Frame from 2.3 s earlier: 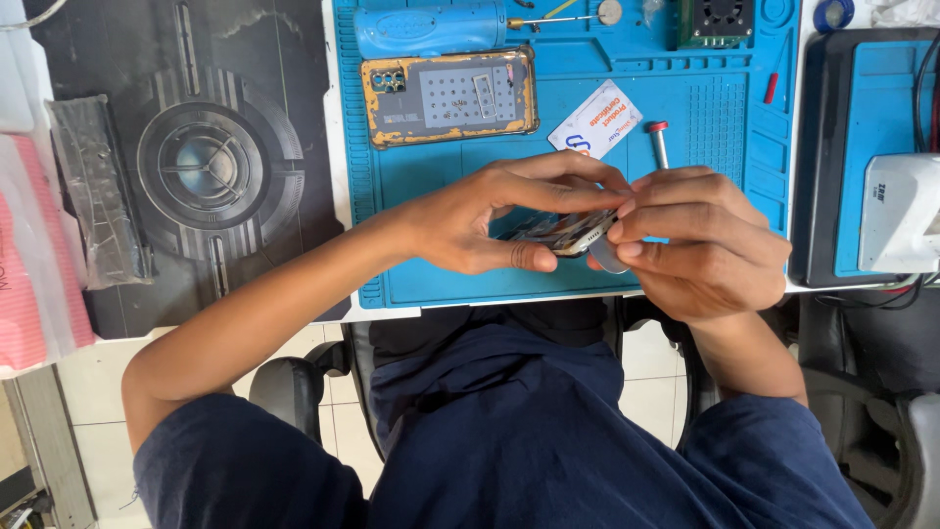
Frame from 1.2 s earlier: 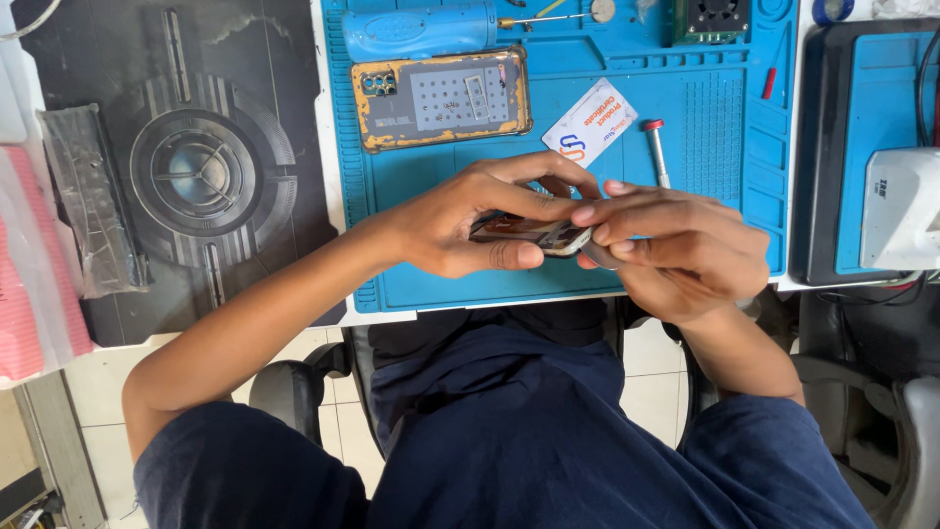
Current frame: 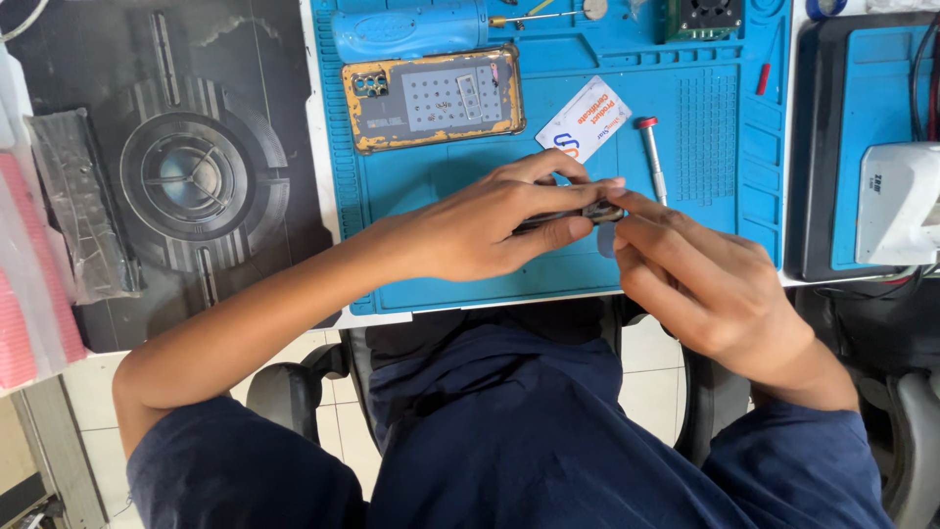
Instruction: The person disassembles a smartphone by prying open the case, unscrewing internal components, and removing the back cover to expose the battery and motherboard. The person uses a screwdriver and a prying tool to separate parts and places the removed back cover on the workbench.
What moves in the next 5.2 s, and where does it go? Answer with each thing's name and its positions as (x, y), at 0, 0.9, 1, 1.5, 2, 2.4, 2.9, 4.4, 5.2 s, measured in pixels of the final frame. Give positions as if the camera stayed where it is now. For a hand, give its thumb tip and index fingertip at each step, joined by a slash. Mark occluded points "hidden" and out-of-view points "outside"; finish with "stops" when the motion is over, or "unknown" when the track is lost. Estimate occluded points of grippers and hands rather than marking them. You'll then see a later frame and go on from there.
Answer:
smartphone body with orange flex cable: (566, 216) (548, 201) (549, 202) (549, 209) (549, 203) (533, 206) (526, 200) (487, 204) (483, 204)
gray plastic phone midframe: (566, 213) (551, 198) (552, 199) (552, 208) (549, 200) (533, 203) (526, 197) (487, 203) (483, 202)
small gray prying pick: (607, 238) (607, 216) (601, 220) (590, 216) (585, 210) (559, 215) (559, 205) (487, 216) (486, 214)
left hand: (584, 234)/(616, 199) (540, 214)/(554, 198) (540, 217)/(553, 202) (551, 219)/(551, 209) (529, 224)/(535, 200) (530, 220)/(537, 200) (513, 217)/(512, 190) (496, 216)/(499, 190) (472, 220)/(468, 193)
right hand: (628, 238)/(642, 256) (617, 222)/(623, 229) (612, 227)/(618, 235) (598, 217)/(611, 225) (588, 217)/(603, 221) (573, 226)/(582, 226) (561, 205)/(575, 206) (494, 222)/(511, 219) (497, 222)/(511, 219)

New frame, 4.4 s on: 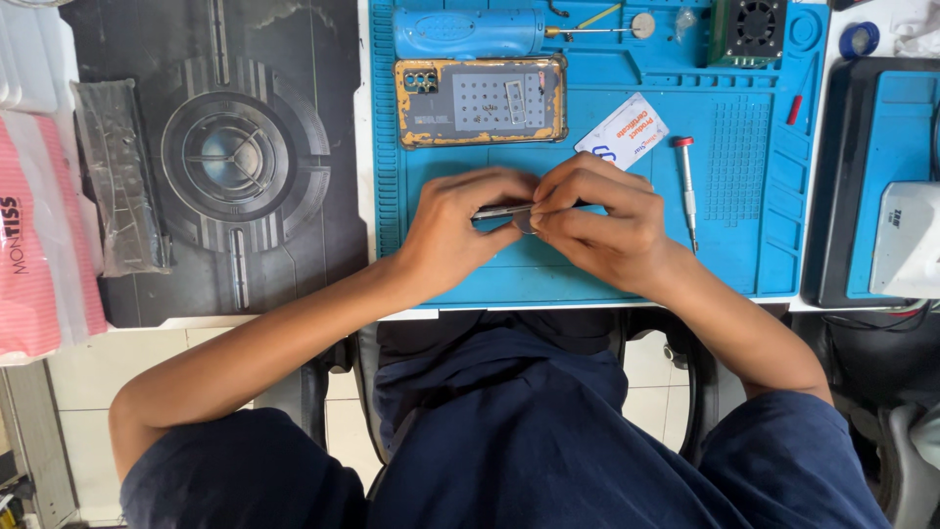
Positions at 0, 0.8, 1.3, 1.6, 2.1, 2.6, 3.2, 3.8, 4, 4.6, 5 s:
smartphone body with orange flex cable: (521, 209) (518, 208) (525, 215) (524, 216) (537, 224) (543, 228) stops
gray plastic phone midframe: (521, 207) (518, 206) (525, 212) (524, 214) (537, 222) (543, 227) stops
small gray prying pick: (523, 220) (522, 218) (547, 227) (540, 229) (571, 235) (578, 238) (561, 248) (568, 250) stops
left hand: (528, 221)/(533, 195) (504, 223)/(502, 197) (509, 226)/(512, 199) (517, 225)/(525, 194) (529, 237)/(540, 205) (548, 238)/(550, 214) (565, 256)/(582, 180) (563, 273)/(559, 200) (566, 273)/(548, 209) (566, 268)/(543, 214) (563, 271)/(545, 218)
right hand: (528, 227)/(547, 224) (531, 227)/(547, 224) (554, 233)/(568, 228) (543, 240)/(560, 235) (566, 241)/(588, 236) (559, 239)/(595, 240) (556, 235)/(587, 255) (544, 245)/(585, 252) stops

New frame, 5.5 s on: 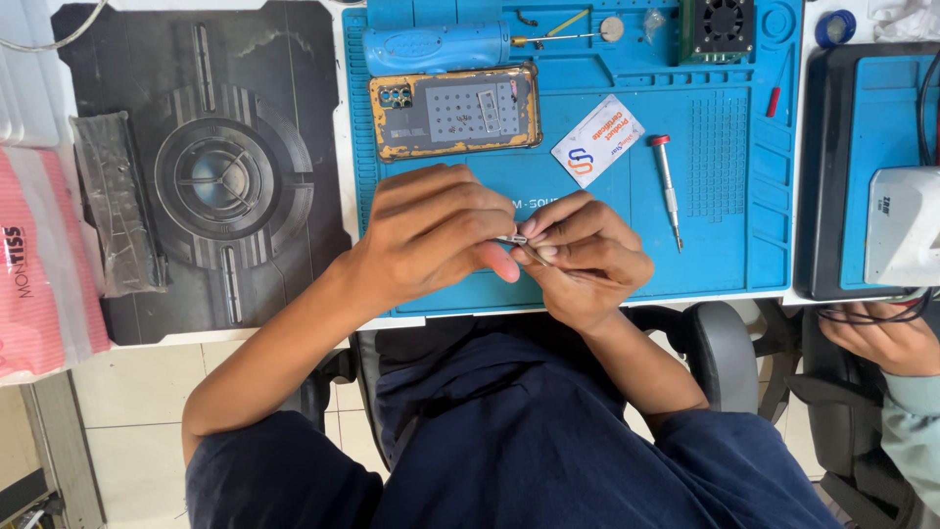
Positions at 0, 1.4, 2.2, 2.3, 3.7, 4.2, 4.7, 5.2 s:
smartphone body with orange flex cable: (508, 240) (517, 237) (538, 241) (539, 241) (555, 241) (513, 241) (535, 231) (539, 221)
gray plastic phone midframe: (508, 238) (517, 235) (537, 237) (538, 237) (552, 234) (510, 236) (533, 226) (536, 214)
small gray prying pick: (535, 254) (538, 240) (562, 254) (562, 258) (575, 257) (594, 253) (610, 241) (631, 206)
left hand: (528, 276)/(504, 227) (540, 283)/(528, 205) (563, 255)/(568, 178) (566, 256)/(580, 183) (583, 246)/(561, 162) (559, 231)/(598, 178) (505, 255)/(522, 175) (505, 227)/(563, 211)
right hand: (511, 251)/(549, 255) (520, 242)/(553, 245) (544, 246)/(581, 253) (552, 250)/(587, 258) (562, 254)/(598, 254) (598, 261)/(618, 252) (613, 245)/(626, 242) (621, 217)/(635, 212)

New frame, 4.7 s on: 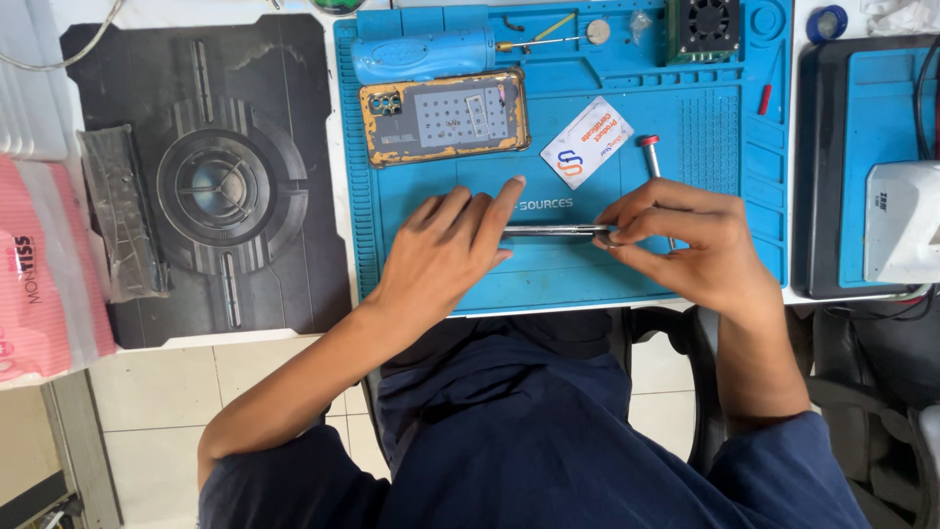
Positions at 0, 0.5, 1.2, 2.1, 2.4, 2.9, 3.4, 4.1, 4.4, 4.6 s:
smartphone body with orange flex cable: (526, 232) (531, 223) (519, 227) (520, 256) (522, 255) (522, 250) stops
gray plastic phone midframe: (526, 228) (530, 216) (519, 214) (519, 245) (521, 243) (521, 239) (518, 238) (522, 243) (509, 248) (495, 272)
small gray prying pick: (604, 241) (625, 206) (625, 199) hidden hidden hidden hidden hidden hidden hidden
left hand: (501, 257)/(513, 178) (500, 230)/(555, 212) (539, 252)/(549, 205) (544, 273)/(540, 262) (545, 286)/(545, 276) (550, 273)/(549, 267) (541, 293)/(527, 184) (538, 296)/(533, 184) (521, 302)/(530, 193) (484, 317)/(502, 213)
right hand: (606, 245)/(618, 242) (616, 217)/(630, 212) (615, 210)/(626, 202) (595, 255)/(602, 241) (595, 261)/(606, 245) (588, 261)/(607, 257) (590, 273)/(598, 263) (607, 270)/(611, 258) (588, 283)/(586, 268) (585, 281)/(586, 265)

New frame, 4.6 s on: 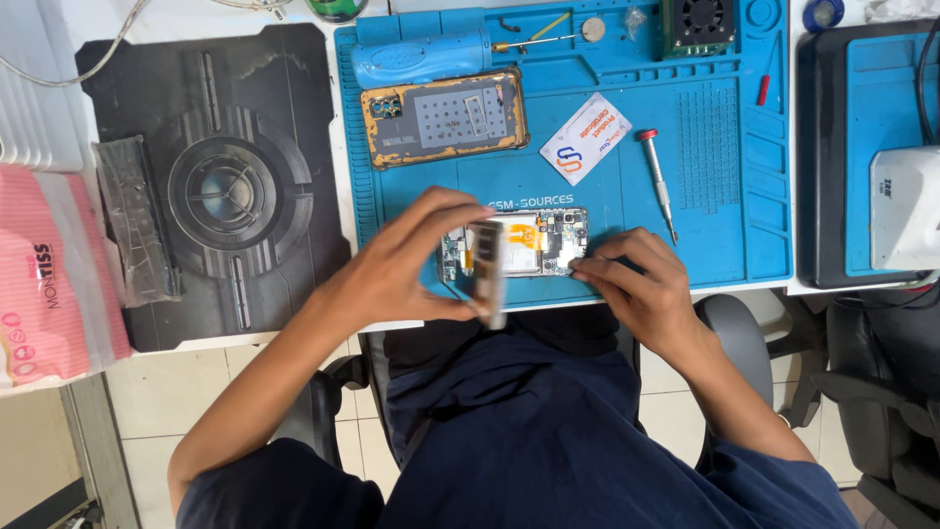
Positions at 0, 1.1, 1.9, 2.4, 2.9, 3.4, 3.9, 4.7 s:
smartphone body with orange flex cable: (515, 244) (515, 244) (515, 244) (515, 244) (515, 240) (512, 238) (500, 219) (388, 132)
gray plastic phone midframe: (486, 270) (388, 104) (393, 121) (435, 116) (426, 126) stops
left hand: (478, 315)/(489, 211) (427, 115)/outside (391, 164)/(344, 45) (428, 166)/(391, 63) (500, 296)/(510, 183) (507, 284)/(517, 194) (529, 220)/(523, 155) (309, 123)/(353, 21)
right hand: (581, 277)/(580, 262) (583, 277)/(580, 261) (583, 271)/(580, 256) (590, 267)/(587, 248) (763, 99)/(749, 85) outside outside (608, 398)/(596, 372)

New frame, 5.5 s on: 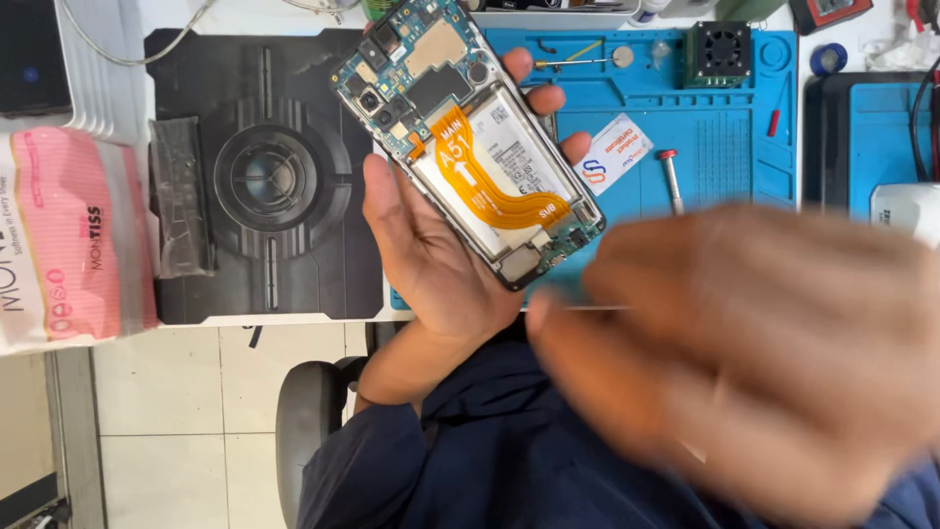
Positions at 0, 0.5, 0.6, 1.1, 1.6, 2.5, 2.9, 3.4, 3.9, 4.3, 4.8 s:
smartphone body with orange flex cable: (468, 143) (464, 145) (457, 162) (460, 240) (463, 261) (487, 245) (492, 242) (504, 228) (508, 219) stops
left hand: (364, 157)/(465, 63) (370, 234)/(447, 90) (369, 262)/(434, 96) (581, 290)/(485, 157) (600, 323)/(566, 205) (606, 316)/(520, 172) (603, 306)/(510, 163) (602, 290)/(486, 149) (599, 287)/(487, 147) (603, 287)/(500, 146) (611, 282)/(521, 148)
right hand: (569, 317)/(575, 287) (579, 271)/(629, 160) (589, 276)/(646, 159) (625, 260)/(660, 167) (631, 253)/(661, 172) (641, 266)/(674, 181) (647, 264)/(680, 179) (642, 263)/(678, 175) (637, 261)/(675, 177) (637, 254)/(673, 174) (637, 249)/(668, 165)

